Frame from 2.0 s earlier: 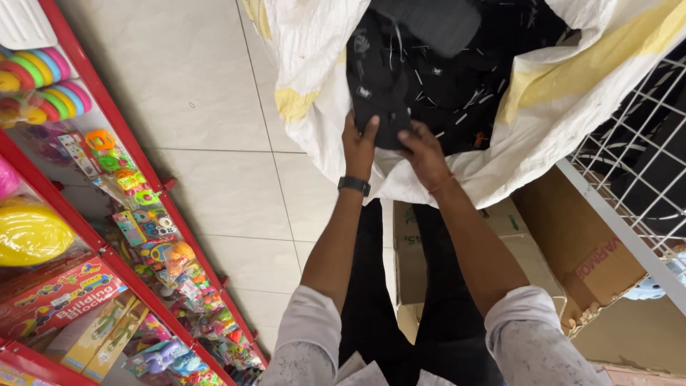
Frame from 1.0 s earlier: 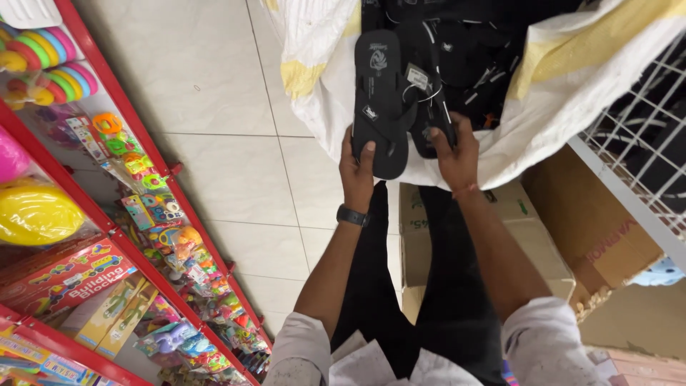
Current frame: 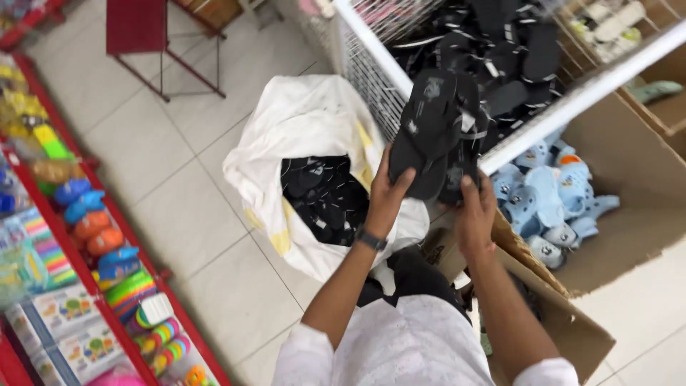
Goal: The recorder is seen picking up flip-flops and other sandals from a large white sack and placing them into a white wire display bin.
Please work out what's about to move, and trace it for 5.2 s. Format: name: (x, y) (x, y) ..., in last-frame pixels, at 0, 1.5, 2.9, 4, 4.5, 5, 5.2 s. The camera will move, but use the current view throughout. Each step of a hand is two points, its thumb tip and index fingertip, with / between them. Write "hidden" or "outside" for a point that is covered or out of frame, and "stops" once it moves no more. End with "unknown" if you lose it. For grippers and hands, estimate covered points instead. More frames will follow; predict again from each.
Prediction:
pair of black flip-flops: hidden hidden hidden (328, 228) (317, 238) (332, 252) (332, 255)
left hand: (411, 172)/(394, 143) (325, 269)/(320, 266) (322, 254)/(316, 253) (324, 256)/(317, 256) (318, 252)/(319, 255) (320, 264)/(325, 267) (322, 267)/(327, 268)
right hand: (466, 179)/(465, 165) (384, 219)/(382, 216) (324, 223)/(318, 212) (327, 241)/(333, 216) (329, 259)/(332, 243) (350, 238)/(353, 231) (343, 250)/(340, 250)

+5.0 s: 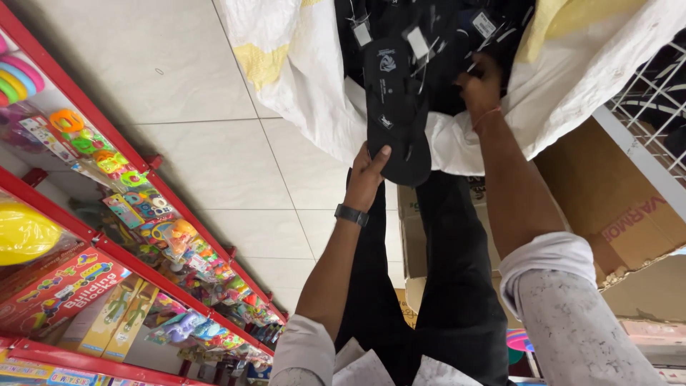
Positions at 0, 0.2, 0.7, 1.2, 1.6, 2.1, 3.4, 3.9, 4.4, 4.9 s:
pair of black flip-flops: (413, 99) (411, 112) (409, 170) outside hidden hidden hidden hidden hidden hidden
pair of black flip-flops: hidden hidden hidden hidden hidden hidden (406, 24) (386, 74) (376, 140) (429, 159)
left hand: (386, 146)/(387, 136) (390, 165)/(393, 148) (362, 219)/(347, 187) outside unknown
right hand: (460, 77)/(474, 54) (434, 99)/(423, 88) (470, 208)/(485, 166) outside unknown

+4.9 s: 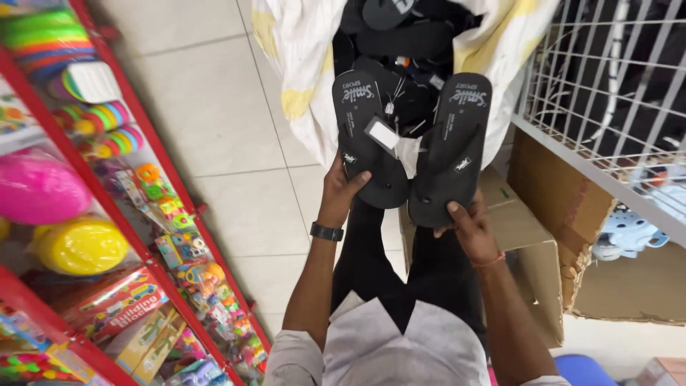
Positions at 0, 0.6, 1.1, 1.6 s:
pair of black flip-flops: (411, 145) outside outside hidden
left hand: (372, 174)/(353, 139) outside outside (397, 191)/(383, 173)
right hand: (451, 204)/(451, 179) outside outside (511, 216)/(512, 201)

